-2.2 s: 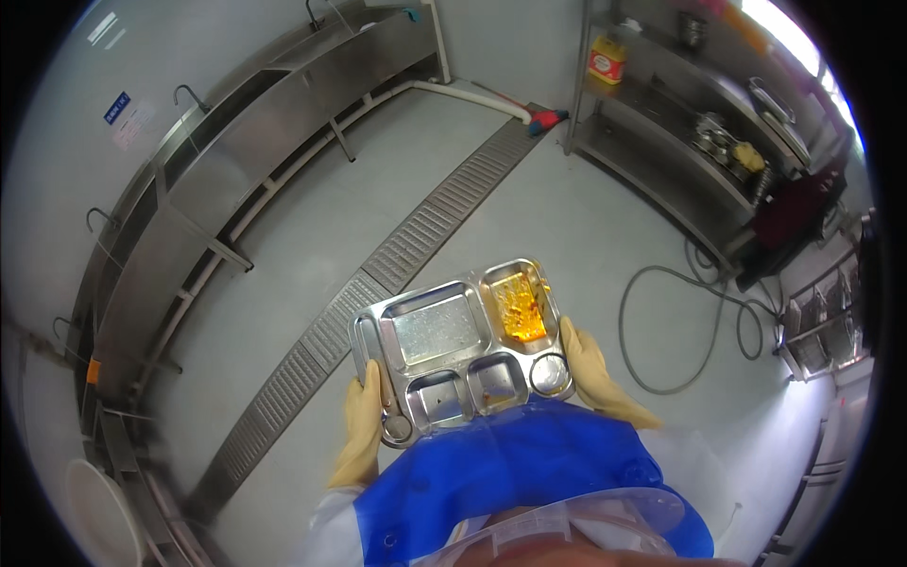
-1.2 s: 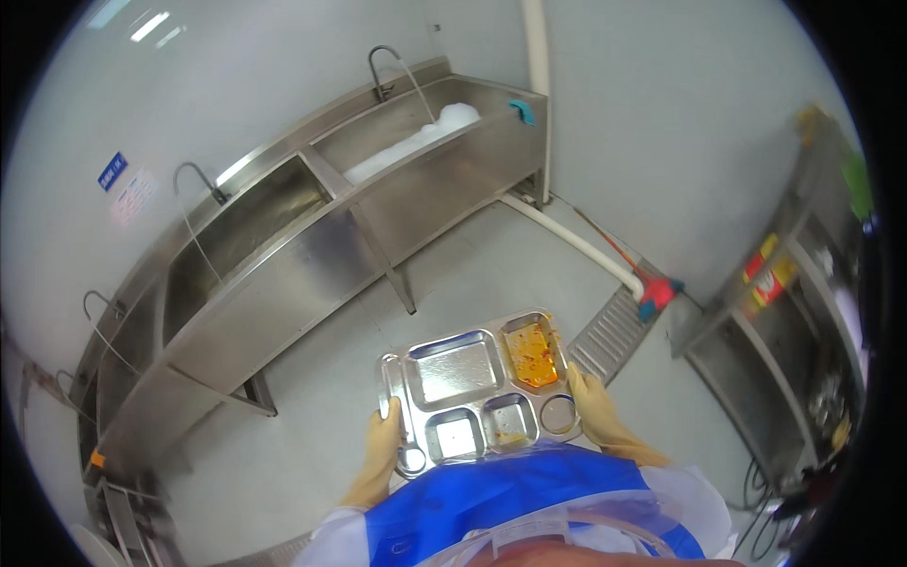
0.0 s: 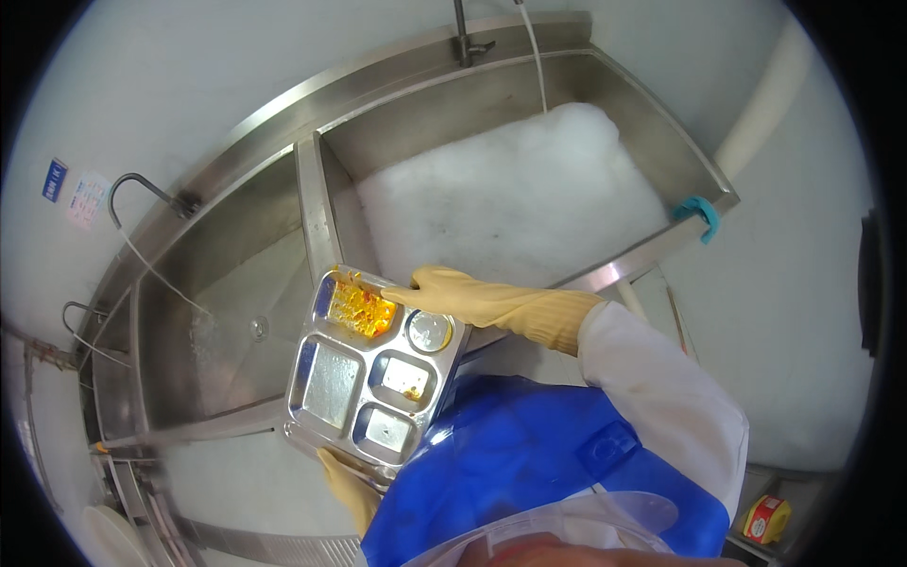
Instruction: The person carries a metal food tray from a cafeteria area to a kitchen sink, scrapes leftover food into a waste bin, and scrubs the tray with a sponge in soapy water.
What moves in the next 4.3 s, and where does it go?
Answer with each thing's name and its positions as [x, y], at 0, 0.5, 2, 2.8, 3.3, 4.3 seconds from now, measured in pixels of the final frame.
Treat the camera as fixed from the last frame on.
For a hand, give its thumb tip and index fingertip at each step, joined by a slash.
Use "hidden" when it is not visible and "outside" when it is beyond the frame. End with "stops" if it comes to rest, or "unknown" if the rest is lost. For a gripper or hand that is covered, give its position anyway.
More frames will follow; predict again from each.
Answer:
steel tray with orange sauce: [373, 370] [364, 380] [360, 369] [428, 224] hidden hidden
left hand: [318, 455]/[341, 452] [322, 475]/[335, 468] [326, 460]/[347, 459] [333, 455]/[352, 452] stops
right hand: [384, 297]/[419, 297] [385, 310]/[389, 303] [362, 282]/[370, 283] [443, 229]/[446, 221] [380, 293]/[391, 285] [418, 260]/[421, 254]

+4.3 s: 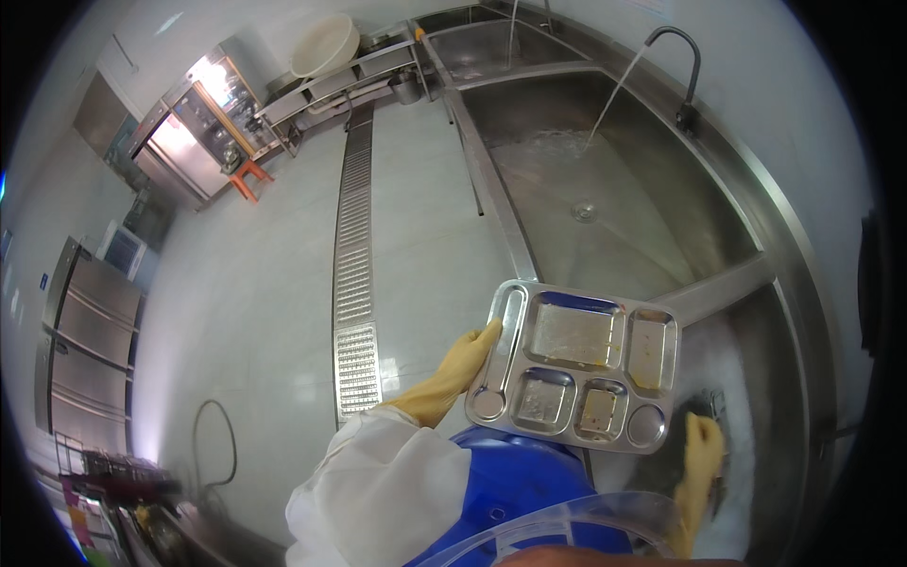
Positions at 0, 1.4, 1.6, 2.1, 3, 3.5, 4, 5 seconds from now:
stack of steel food trays: [575, 366] [574, 351] [589, 352] [608, 365] [578, 353] [580, 352] [597, 359] [594, 355]
steel compartment tray: [575, 366] [720, 476] [720, 476] [720, 476] hidden hidden hidden hidden
steel tray with oily specks: hidden [578, 350] [590, 351] [609, 365] [730, 436] stops
steel tray with orange leftovers: hidden hidden hidden hidden [590, 354] [593, 356] [612, 361] [607, 358]
left hand: [493, 322]/[491, 342] [501, 297]/[509, 306] unknown
right hand: [694, 421]/[697, 423] [678, 390]/[683, 394] [658, 364]/[665, 367] [666, 384]/[669, 381] [642, 362]/[648, 367] [645, 355]/[652, 362] [656, 386]/[656, 390] [655, 371]/[660, 382]

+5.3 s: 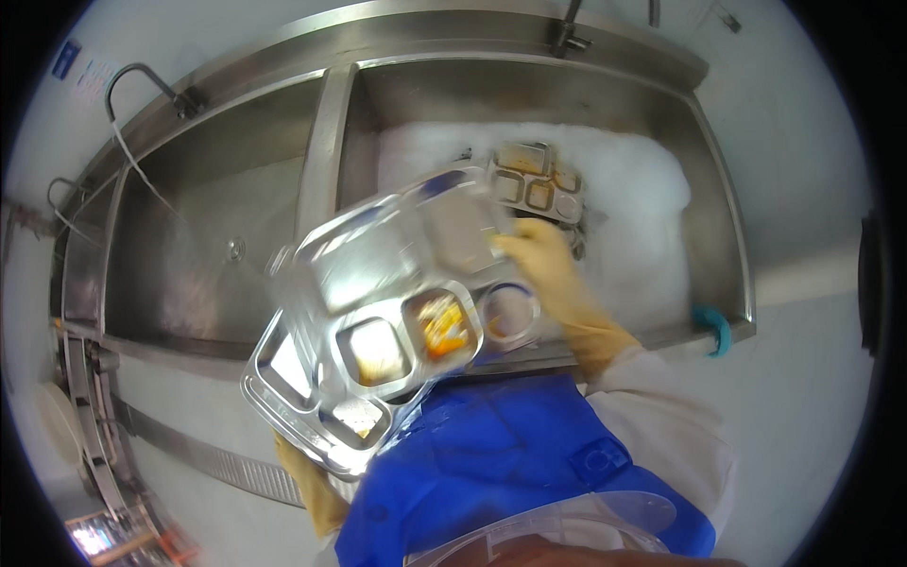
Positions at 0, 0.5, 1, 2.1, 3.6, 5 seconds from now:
stack of steel food trays: [323, 397] [353, 352] [364, 346] [358, 349] [353, 349] [362, 373]
steel tray with orange leftovers: [411, 286] [572, 202] [572, 202] hidden hidden hidden
steel tray with yellow oil: hidden [350, 351] [367, 345] [576, 203] hidden hidden
steel tray with chili scraps: hidden hidden hidden [358, 347] [577, 196] hidden
left hand: [279, 420]/[285, 407] [279, 418]/[288, 409] [278, 416]/[285, 401] [273, 414]/[286, 397] [271, 409]/[288, 383] [275, 409]/[291, 389]
right hand: [511, 250]/[510, 247] [490, 242]/[492, 241] [426, 273]/[437, 266] [406, 284]/[416, 274] [403, 279]/[416, 274] [549, 248]/[546, 248]

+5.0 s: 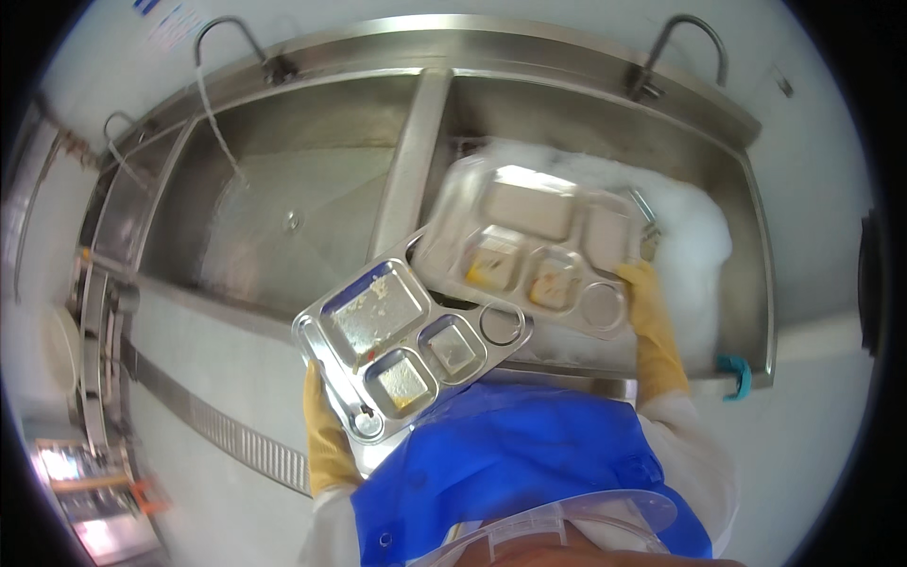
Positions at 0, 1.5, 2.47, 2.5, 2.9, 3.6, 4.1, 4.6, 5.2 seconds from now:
stack of steel food trays: [405, 349] [318, 331] hidden hidden hidden hidden hidden hidden hidden
steel tray with yellow stain: [527, 244] [566, 222] stops
steel tray with orange smear: [405, 346] [446, 308] [577, 294] [577, 294] [577, 294] [577, 294] [577, 294] hidden hidden
steel compartment tray: hidden [308, 332] [258, 185] [258, 183] [399, 223] [486, 284] [466, 265] [453, 270] [456, 271]
teal scrubbing cloth: [735, 374] [735, 374] [610, 358] [583, 354] [520, 281] [510, 271] [463, 247] [465, 238] [494, 283]
left hand: [308, 364]/[329, 350] [283, 331]/[302, 320] [195, 214]/[194, 214] [196, 215]/[193, 216] [340, 227]/[340, 231] [442, 299]/[443, 313] [436, 264]/[433, 272] [428, 269]/[422, 273] [425, 268]/[420, 271]
right hand: [601, 260]/[599, 260] [533, 292]/[534, 291] [614, 364]/[615, 344] [590, 364]/[587, 346] [519, 276]/[517, 272] [506, 274]/[506, 255] [479, 247]/[485, 220] [463, 243]/[468, 215] [489, 275]/[490, 260]

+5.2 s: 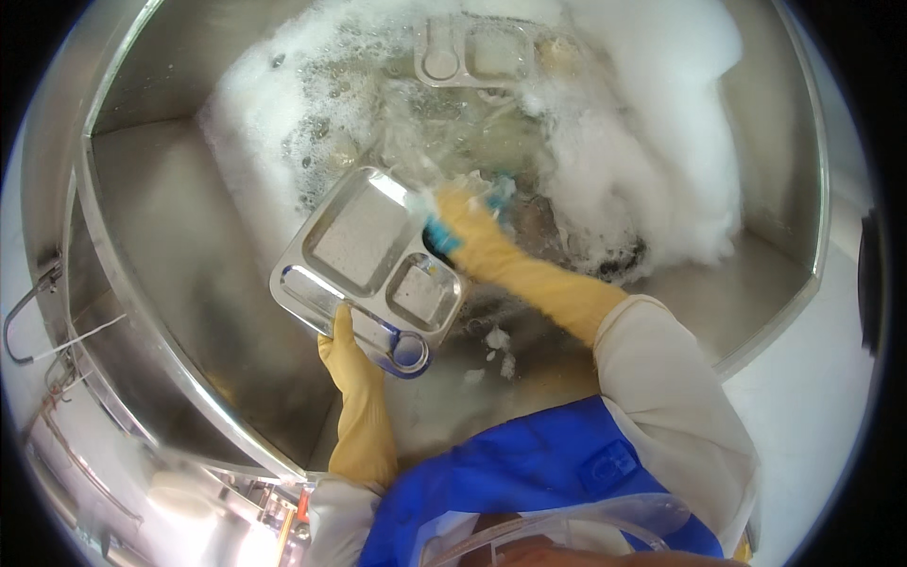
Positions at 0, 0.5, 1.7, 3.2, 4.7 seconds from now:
steel compartment tray: [390, 264] [370, 260] [408, 203] [439, 292] [487, 193]
teal scrubbing cloth: [456, 224] [419, 258] [377, 245] [397, 228] [469, 216]
left hand: [343, 307]/[340, 303] [331, 303]/[344, 298] [354, 268]/[371, 259] [434, 344]/[441, 314] [450, 264]/[451, 250]
right hand: [444, 238]/[434, 203] [416, 300]/[405, 257] [364, 272]/[353, 248] [406, 258]/[382, 236] [444, 243]/[421, 221]

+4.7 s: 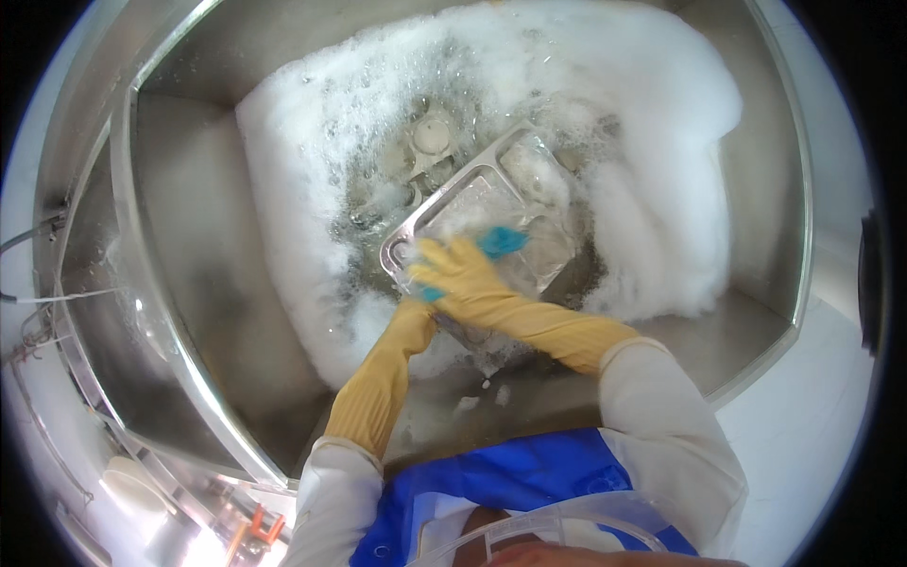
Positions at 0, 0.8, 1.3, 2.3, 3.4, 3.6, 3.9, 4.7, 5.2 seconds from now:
steel compartment tray: [489, 234] [408, 266] [402, 270] [392, 274] [449, 328] [449, 325] [452, 324] [286, 267] hidden
teal scrubbing cloth: [475, 255] [436, 164] [422, 206] [390, 305] [443, 264] [420, 258] [421, 239] [507, 166] [500, 259]
left hand: [442, 303]/[444, 288] [367, 310]/[357, 302] [361, 313]/[349, 306] [335, 304]/[344, 301] [447, 388]/[468, 362] [448, 388]/[467, 360] [446, 392]/[464, 358] [223, 357]/[214, 343] [380, 249]/[387, 247]
right hand: [440, 281]/[419, 254] [429, 173]/[434, 137] [424, 184]/[422, 162] [404, 361]/[377, 334] [447, 263]/[438, 255] [416, 283]/[405, 270] [418, 260]/[408, 249] [501, 135]/[492, 142] [501, 237]/[494, 245]

